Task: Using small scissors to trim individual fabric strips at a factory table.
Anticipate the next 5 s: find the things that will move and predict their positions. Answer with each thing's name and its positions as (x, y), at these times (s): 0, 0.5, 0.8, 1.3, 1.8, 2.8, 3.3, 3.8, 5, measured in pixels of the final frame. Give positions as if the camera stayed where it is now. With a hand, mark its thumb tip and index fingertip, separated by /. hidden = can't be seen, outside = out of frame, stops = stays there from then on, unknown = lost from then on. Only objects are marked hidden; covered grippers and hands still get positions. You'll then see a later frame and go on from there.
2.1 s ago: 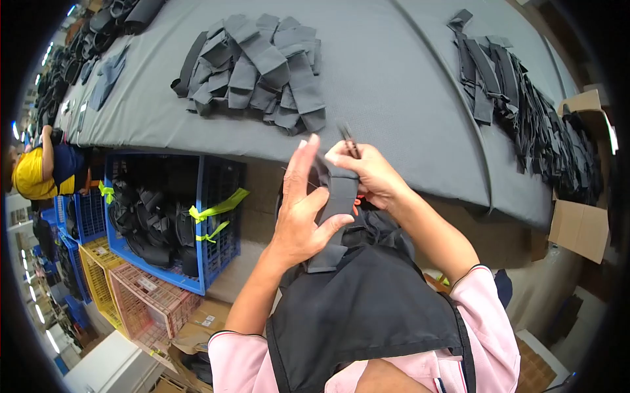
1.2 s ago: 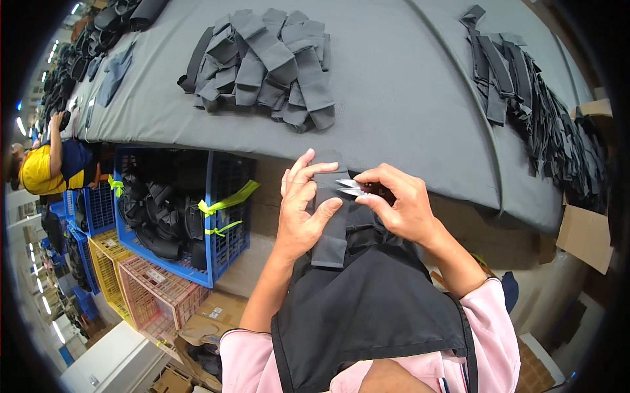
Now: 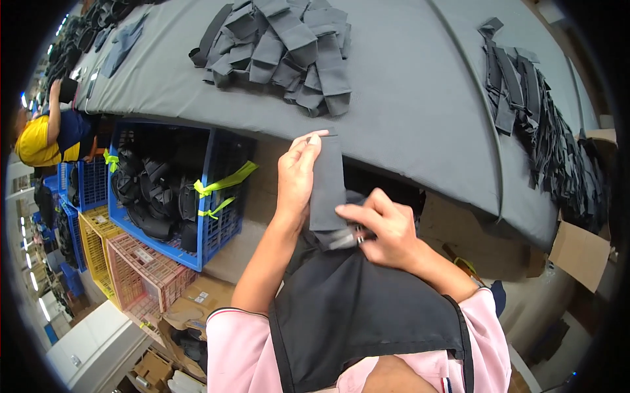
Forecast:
small thread snips with orange cord: (352, 237) (376, 174) (379, 179) (372, 181) (359, 179) (383, 176) (384, 189) (363, 189) (387, 203)
grey fabric strip with folded tabs: (328, 187) (339, 180) (334, 184) (341, 190) (335, 189) (346, 191) (345, 195) (344, 195) (338, 199)
left hand: (314, 137)/(326, 138) (345, 192)/(338, 184) (337, 182)/(331, 186) (343, 185)/(332, 194) (345, 188)/(327, 195) (350, 188)/(329, 198) (353, 191)/(331, 202) (354, 197)/(336, 201) (335, 174)/(339, 167)
right hand: (360, 228)/(346, 211) (355, 182)/(366, 188) (368, 186)/(378, 172) (368, 188)/(376, 172) (360, 189)/(367, 173) (372, 184)/(379, 166) (377, 202)/(382, 173) (369, 196)/(371, 180) (377, 211)/(382, 193)

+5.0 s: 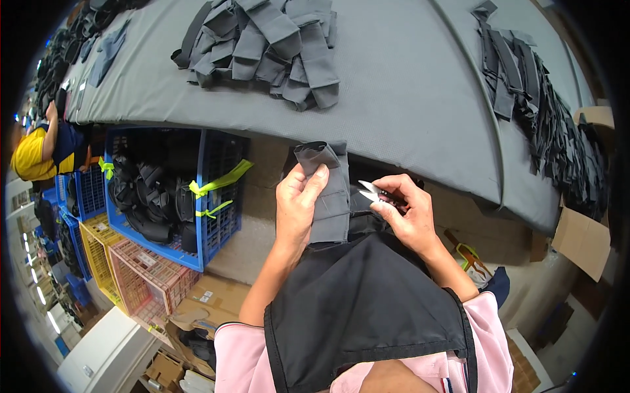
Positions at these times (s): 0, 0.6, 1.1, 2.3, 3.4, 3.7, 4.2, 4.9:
small thread snips with orange cord: (382, 196) (368, 206) (367, 205) (359, 209) (362, 209) (366, 219) (375, 201) (380, 188)
grey fabric strip with folded tabs: (330, 195) (334, 197) (333, 198) (340, 205) (342, 207) (339, 206) (342, 200) (354, 203)
left hand: (324, 169)/(329, 160) (326, 173)/(336, 165) (323, 173)/(332, 167) (331, 174)/(323, 196) (334, 178)/(316, 202) (318, 175)/(325, 187) (322, 168)/(337, 171) (342, 170)/(345, 187)
right hand: (372, 205)/(377, 186) (359, 215)/(361, 194) (363, 210)/(363, 194) (369, 219)/(367, 203) (362, 218)/(361, 202) (368, 228)/(371, 213) (357, 201)/(361, 181) (364, 189)/(371, 179)

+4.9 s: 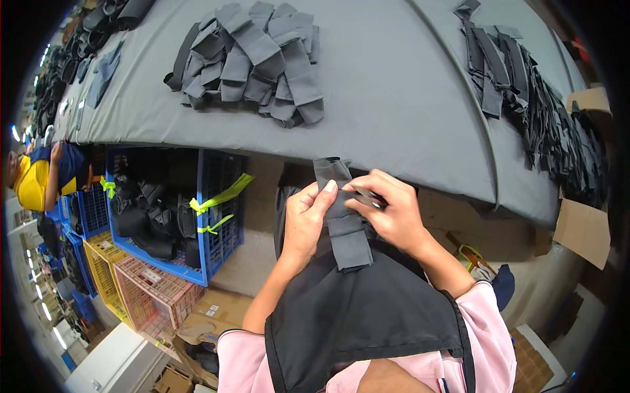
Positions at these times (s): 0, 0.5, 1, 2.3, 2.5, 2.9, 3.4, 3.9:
small thread snips with orange cord: (368, 197) (391, 217) (437, 155) (424, 151) (413, 159) (417, 131) (391, 145) (397, 146)
grey fabric strip with folded tabs: (344, 213) (347, 226) (263, 118) (220, 34) stops
grey fabric strip with black panel: (490, 59) (490, 59) (490, 59) (380, 90) (363, 108) (371, 114) (359, 136) (345, 165)
left hand: (331, 182)/(336, 198) (313, 188)/(330, 205) (259, 96)/(265, 95) (418, 103)/(400, 67) (392, 115)/(376, 84) (392, 147)/(380, 105) (358, 148)/(359, 123) (345, 126)/(346, 149)
right hand: (353, 199)/(359, 189) (369, 212)/(360, 202) (428, 147)/(415, 137) (408, 144)/(410, 119) (399, 164)/(390, 139) (390, 139)/(397, 111) (388, 151)/(386, 118) (382, 162)/(374, 141)

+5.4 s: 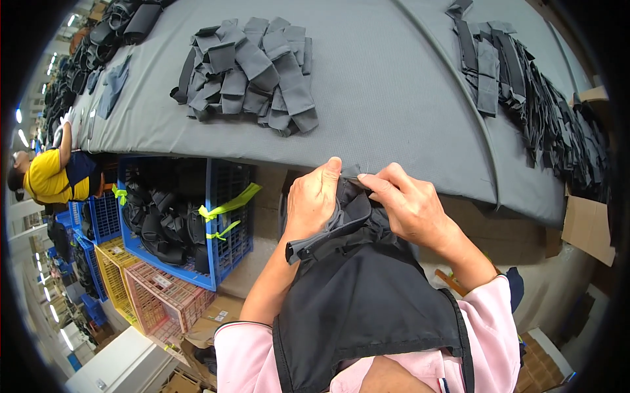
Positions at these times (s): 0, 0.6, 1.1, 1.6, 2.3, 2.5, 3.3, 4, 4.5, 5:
small thread snips with orange cord: (364, 184) (361, 193) (361, 189) (365, 208) (356, 201) (362, 194) (382, 187) (374, 192) (358, 202) (338, 205)
grey fabric strip with black panel: (341, 211) (343, 211) (342, 203) (338, 191) (315, 194) (318, 202) (343, 212) (343, 205) (331, 211) (326, 206)
left hand: (334, 158)/(329, 185) (338, 163)/(328, 191) (335, 159)/(331, 182) (333, 158)/(331, 170) (314, 184)/(311, 170) (320, 192)/(312, 174) (334, 188)/(327, 189) (333, 166)/(328, 186) (337, 168)/(336, 196) (333, 164)/(334, 184)
right hand: (382, 196)/(367, 177) (382, 202)/(367, 185) (376, 198)/(366, 180) (362, 203)/(353, 193) (345, 200)/(345, 197) (344, 191)/(356, 190) (366, 185)/(368, 184) (359, 192)/(358, 190) (340, 196)/(345, 197) (331, 205)/(329, 202)

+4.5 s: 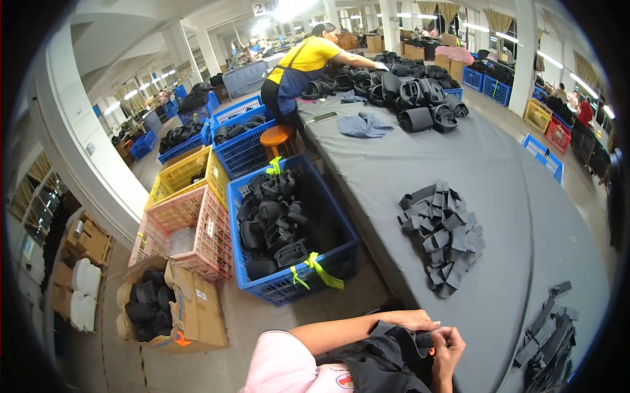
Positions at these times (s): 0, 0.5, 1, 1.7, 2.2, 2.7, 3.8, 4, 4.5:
small thread snips with orange cord: (436, 346) (426, 339) (439, 350) (428, 333) (417, 337) (415, 340) (419, 358) (439, 357) (428, 354)
grey fabric strip with black panel: (415, 340) (407, 338) (411, 345) (397, 325) (400, 335) (396, 339) (420, 336) (432, 331) (425, 327)
left hand: (441, 324)/(421, 337) (439, 322)/(422, 332) (439, 328)/(417, 337) (422, 305)/(411, 317) (426, 318)/(411, 330) (427, 323)/(410, 337) (424, 330)/(422, 325) (418, 341)/(428, 323) (414, 342)/(422, 324)
right hand: (432, 336)/(434, 338) (422, 337)/(425, 334) (427, 347)/(430, 348) (428, 340)/(435, 329) (421, 345)/(428, 337) (419, 348)/(424, 337) (412, 360)/(420, 347) (431, 345)/(430, 346) (427, 361)/(437, 351)

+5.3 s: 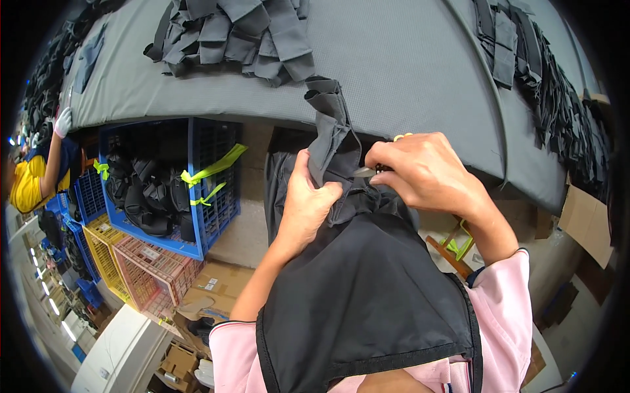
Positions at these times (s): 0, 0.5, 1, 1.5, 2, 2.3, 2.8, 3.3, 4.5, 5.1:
small thread snips with orange cord: (370, 172) (351, 161) (352, 200) (346, 202) (357, 182) (343, 179) (377, 173) (366, 175) (373, 165) (373, 158)
grey fabric strip with black panel: (333, 145) (307, 142) (306, 152) (312, 154) (313, 149) (315, 149) (314, 151) (318, 154) (321, 152) (328, 150)
left hand: (340, 185)/(334, 148) (308, 145)/(326, 135) (274, 138)/(315, 123) (281, 139)/(322, 129) (289, 143)/(326, 127) (295, 147)/(330, 126) (292, 147)/(326, 128) (297, 151)/(328, 136) (302, 150)/(328, 135) (308, 150)/(330, 136)
right hand: (380, 178)/(384, 164) (346, 171)/(353, 151) (354, 207)/(358, 188) (353, 209)/(357, 196) (357, 193)/(359, 172) (348, 188)/(350, 169) (374, 181)/(381, 165) (370, 181)/(373, 165) (354, 175)/(363, 158) (357, 165)/(361, 165)

